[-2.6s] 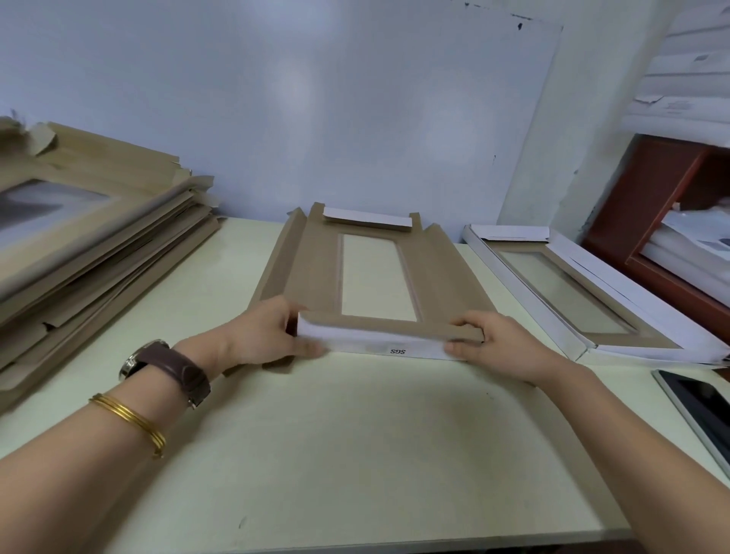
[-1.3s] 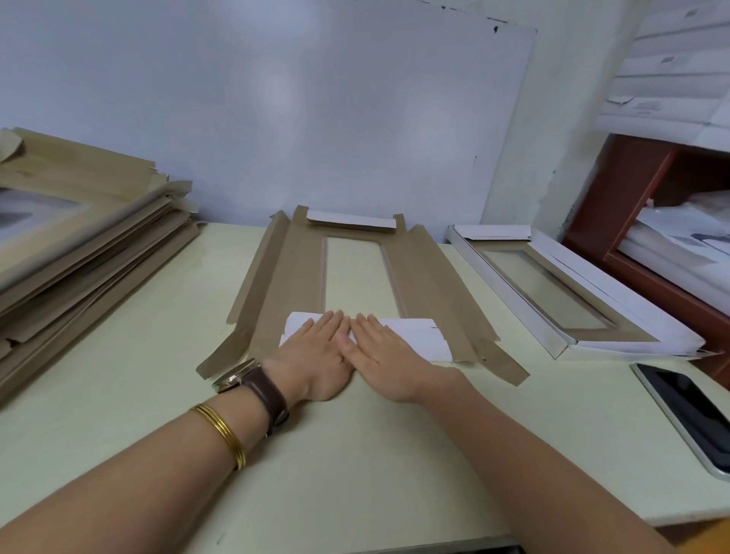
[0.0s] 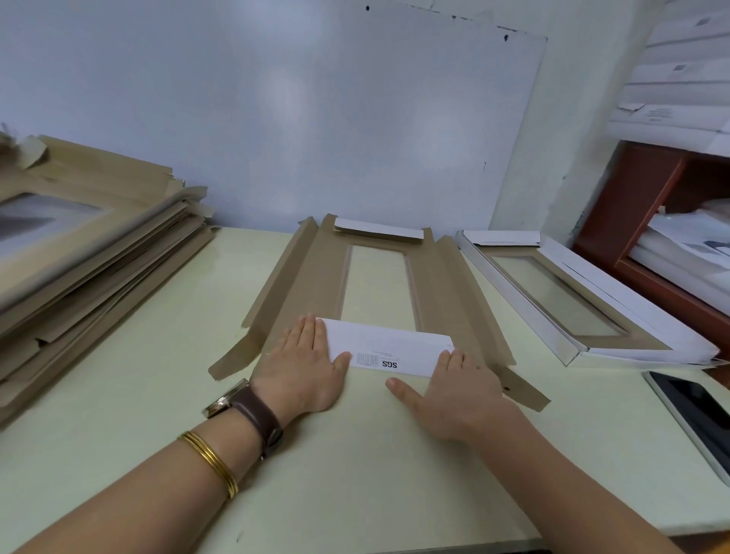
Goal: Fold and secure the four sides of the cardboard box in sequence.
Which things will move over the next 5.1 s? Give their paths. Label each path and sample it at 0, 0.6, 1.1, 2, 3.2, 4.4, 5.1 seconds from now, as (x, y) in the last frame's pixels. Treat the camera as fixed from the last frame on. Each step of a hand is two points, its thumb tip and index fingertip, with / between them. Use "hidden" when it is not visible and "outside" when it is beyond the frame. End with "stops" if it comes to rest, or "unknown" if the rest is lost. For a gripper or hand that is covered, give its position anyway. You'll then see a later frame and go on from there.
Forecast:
left hand: (343, 347)/(316, 315) (342, 348)/(312, 315) (311, 338)/(300, 309) (317, 308)/(332, 335) (333, 422)/(346, 356) (302, 347)/(284, 363) (362, 372)/(382, 352)
right hand: (393, 381)/(449, 347) (404, 391)/(453, 358) (444, 363)/(464, 370) (475, 305)/(463, 346) (433, 416)/(427, 358) (442, 361)/(466, 370) (397, 367)/(388, 358)

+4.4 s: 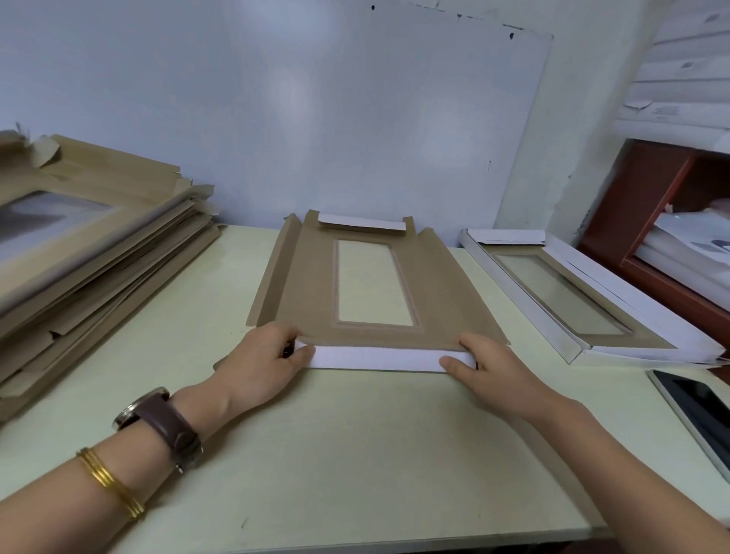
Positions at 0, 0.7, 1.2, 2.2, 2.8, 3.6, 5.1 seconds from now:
left hand: (307, 342)/(289, 358) (365, 367)/(385, 348) (367, 385)/(356, 334) (327, 349)/(313, 360) (343, 343)/(322, 354) (369, 349)/(370, 313) (362, 360)/(333, 318)
right hand: (444, 357)/(468, 366) (400, 363)/(391, 354) (390, 385)/(402, 342) (445, 361)/(452, 373) (437, 352)/(451, 367) (364, 340)/(383, 319) (401, 368)/(446, 332)

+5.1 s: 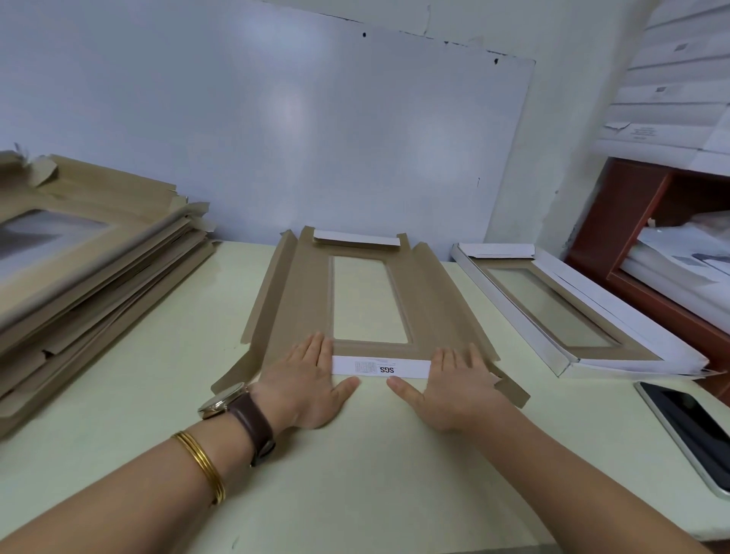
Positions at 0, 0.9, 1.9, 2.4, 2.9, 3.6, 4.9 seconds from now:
left hand: (354, 375)/(326, 334) (342, 372)/(315, 332) (318, 381)/(323, 350) (317, 366)/(300, 398) (304, 395)/(233, 312) (302, 395)/(252, 341) (293, 395)/(290, 354)
right hand: (393, 383)/(437, 346) (411, 380)/(451, 354) (451, 389)/(442, 358) (463, 369)/(458, 406) (455, 397)/(514, 358) (454, 397)/(487, 364) (453, 401)/(461, 364)

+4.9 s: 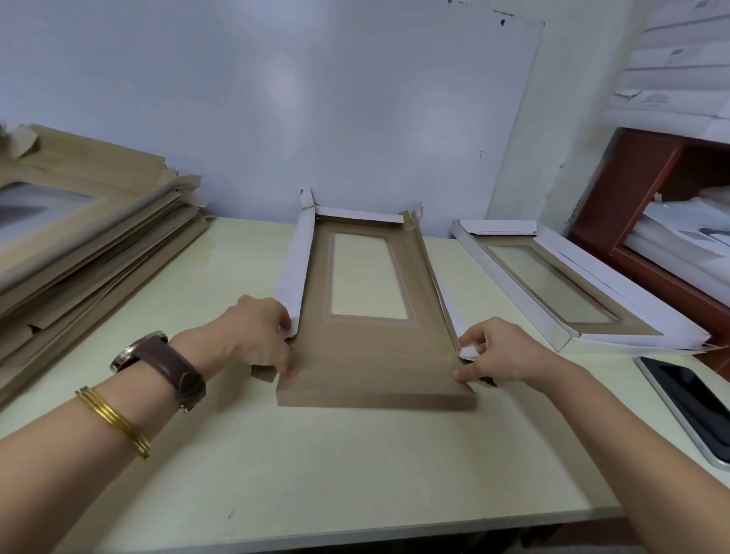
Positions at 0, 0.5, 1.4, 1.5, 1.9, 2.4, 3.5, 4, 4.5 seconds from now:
left hand: (290, 370)/(287, 330) (290, 370)/(279, 350) (294, 365)/(277, 350) (295, 362)/(276, 347) (301, 370)/(290, 351) (262, 367)/(284, 354) (285, 361)/(298, 355) (313, 331)/(286, 342) (304, 326)/(300, 338)
right hand: (452, 376)/(460, 339) (452, 377)/(458, 340) (455, 378)/(455, 335) (461, 374)/(460, 342) (451, 370)/(446, 351) (492, 376)/(446, 343) (427, 402)/(459, 371) (436, 403)/(466, 371) (448, 358)/(459, 359)

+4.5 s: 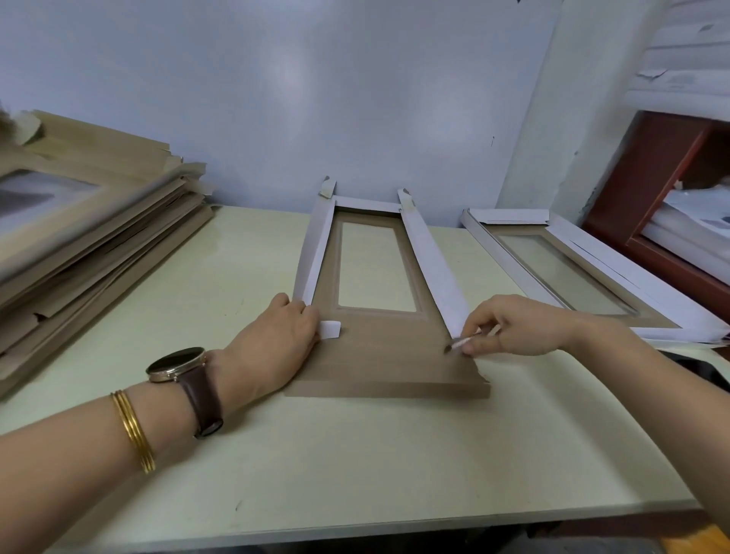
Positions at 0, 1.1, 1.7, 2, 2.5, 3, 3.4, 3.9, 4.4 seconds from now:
left hand: (310, 316)/(307, 328) (324, 334)/(321, 326) (314, 342)/(322, 328) (310, 318)/(311, 305) (313, 300)/(313, 292) (325, 313)/(321, 322) (331, 326)/(340, 321) (360, 331)/(362, 338) (349, 328)/(341, 332)
right hand: (458, 349)/(469, 351) (441, 362)/(453, 343) (456, 357)/(451, 341) (450, 333)/(463, 327) (453, 311)/(460, 299) (451, 324)/(445, 337) (418, 331)/(412, 328) (406, 341)/(394, 345) (457, 340)/(461, 352)

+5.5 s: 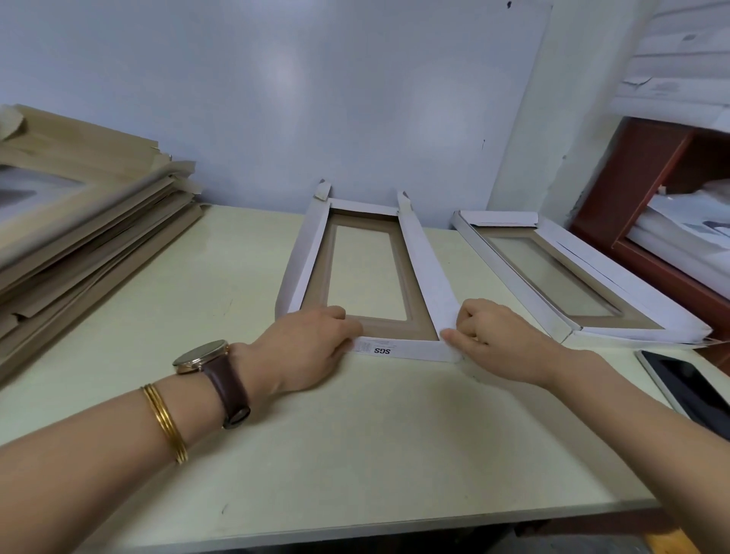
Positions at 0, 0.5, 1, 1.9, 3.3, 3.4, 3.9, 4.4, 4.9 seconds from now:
left hand: (350, 334)/(344, 341) (348, 334)/(343, 343) (349, 333)/(349, 340) (346, 335)/(350, 340) (363, 341)/(338, 348) (340, 306)/(330, 312) (293, 317)/(287, 306) (281, 308)/(287, 307) (281, 323)/(281, 320)
right hand: (445, 329)/(480, 354) (430, 342)/(453, 320) (438, 331)/(448, 314) (451, 329)/(447, 324) (415, 349)/(414, 358) (413, 349)/(411, 357) (414, 351)/(418, 360) (412, 351)/(419, 364) (413, 348)/(422, 358)

